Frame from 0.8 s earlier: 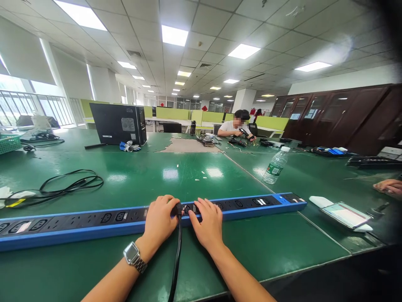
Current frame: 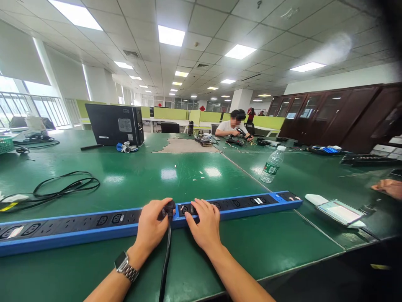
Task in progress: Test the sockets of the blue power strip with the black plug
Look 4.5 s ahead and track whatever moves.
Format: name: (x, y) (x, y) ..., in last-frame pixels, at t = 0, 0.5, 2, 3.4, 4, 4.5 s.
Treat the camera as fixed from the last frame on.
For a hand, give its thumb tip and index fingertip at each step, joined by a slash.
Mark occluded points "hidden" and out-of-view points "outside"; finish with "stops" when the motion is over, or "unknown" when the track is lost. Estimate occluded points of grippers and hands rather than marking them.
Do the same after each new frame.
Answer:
black plug with thick cord: (169, 209) (194, 217) (211, 208) (170, 211) stops
left hand: (171, 210)/(172, 201) (184, 227)/(187, 209) (177, 219)/(179, 212) (175, 212)/(173, 205) (176, 211)/(173, 208) (171, 210)/(173, 202)
right hand: (189, 213)/(190, 204) (189, 216)/(187, 209) (206, 209)/(209, 199) (195, 219)/(191, 219) (193, 220)/(189, 222) (193, 221)/(190, 224)

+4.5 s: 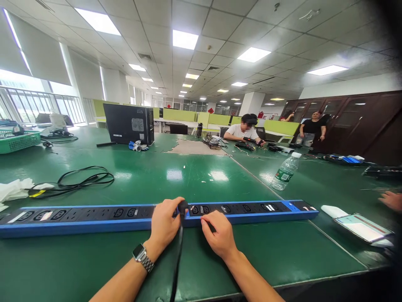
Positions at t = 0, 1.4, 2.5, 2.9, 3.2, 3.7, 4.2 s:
black plug with thick cord: (182, 207) (143, 212) (184, 209) (175, 198) (133, 197) (145, 209) (144, 209)
left hand: (183, 208)/(184, 200) (150, 214)/(149, 205) (185, 212)/(186, 204) (176, 200)/(175, 192) (142, 195)/(139, 192) (150, 211)/(149, 205) (154, 211)/(150, 203)
right hand: (204, 220)/(201, 223) (206, 219)/(202, 224) (200, 227)/(197, 231) stops

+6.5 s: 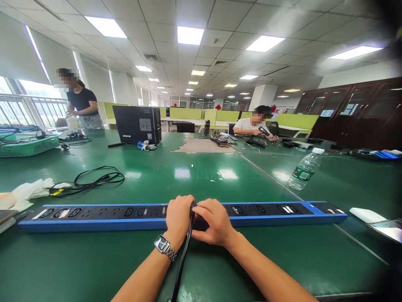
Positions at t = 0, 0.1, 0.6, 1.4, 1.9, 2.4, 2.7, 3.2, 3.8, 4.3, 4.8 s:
left hand: (195, 206)/(194, 206) (191, 204)/(193, 207) (191, 208)/(198, 202) (189, 213)/(197, 196) (195, 215)/(197, 196) (198, 212)/(200, 204) stops
right hand: (190, 228)/(191, 213) (184, 224)/(187, 206) (195, 208)/(195, 203) (198, 215)/(190, 206) (206, 211)/(198, 203) (210, 206)/(204, 207) stops

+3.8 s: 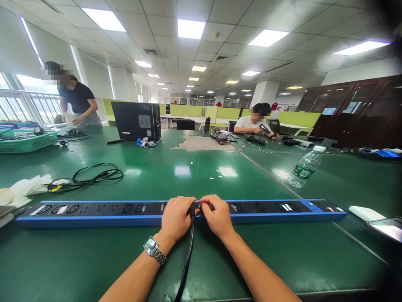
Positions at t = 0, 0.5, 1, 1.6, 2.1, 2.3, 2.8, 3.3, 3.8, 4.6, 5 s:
black plug with thick cord: (193, 208) (194, 208) (193, 208) (188, 203) (185, 201) (179, 196) (142, 204) (148, 206) (188, 203) (193, 208) (228, 195)
left hand: (197, 209)/(197, 202) (197, 209)/(197, 203) (197, 209)/(197, 203) (193, 203)/(193, 195) (192, 201)/(188, 192) (186, 195)/(182, 188) (153, 202)/(148, 198) (157, 204)/(154, 198) (194, 203)/(190, 199) (185, 213)/(189, 194) (197, 219)/(188, 193)
right hand: (204, 203)/(199, 205) (205, 203)/(199, 205) (205, 202)/(199, 204) (205, 203)/(199, 204) (205, 203)/(199, 204) (205, 202)/(199, 204) (204, 203)/(199, 205) (204, 203)/(199, 205) (206, 201)/(201, 203) (190, 213)/(190, 203) (224, 193)/(224, 187)

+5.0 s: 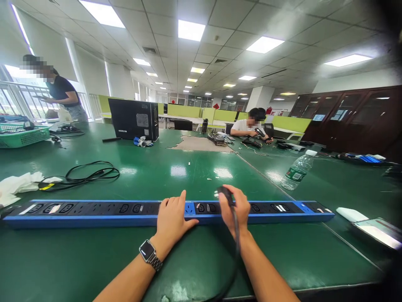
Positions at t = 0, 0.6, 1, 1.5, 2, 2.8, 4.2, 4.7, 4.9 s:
black plug with thick cord: (227, 195) (230, 204) (227, 205) (232, 203) (199, 212) (186, 206) (145, 207) (149, 210) (150, 210)
left hand: (195, 220)/(186, 193) (195, 219)/(187, 194) (195, 219)/(188, 194) (194, 218)/(188, 194) (200, 218)/(201, 206) (193, 207)/(189, 199) (151, 208)/(152, 199) (154, 212)/(156, 201) (155, 212)/(155, 201)
right hand: (222, 193)/(222, 188) (226, 203)/(223, 199) (223, 206)/(219, 201) (222, 201)/(227, 201) (199, 219)/(197, 206) (209, 208)/(208, 214) stops

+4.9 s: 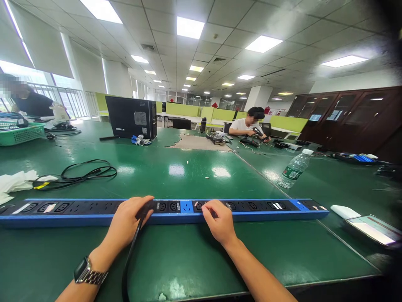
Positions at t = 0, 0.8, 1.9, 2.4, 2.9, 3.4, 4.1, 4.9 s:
black plug with thick cord: (148, 208) (184, 203) (200, 212) (229, 200) (227, 202) (225, 204) (198, 213) (187, 205)
left hand: (153, 210)/(153, 200) (189, 203)/(188, 197) (195, 215)/(196, 201) (184, 206)/(184, 194) (184, 206)/(185, 197) (184, 206)/(185, 199) (196, 219)/(202, 203) (186, 208)/(189, 201)
right hand: (205, 206)/(204, 215) (206, 206)/(204, 213) (193, 219)/(195, 207) (228, 199)/(226, 197) (224, 201)/(221, 198) (218, 202)/(221, 199) (200, 216)/(196, 202) (211, 206)/(205, 206)

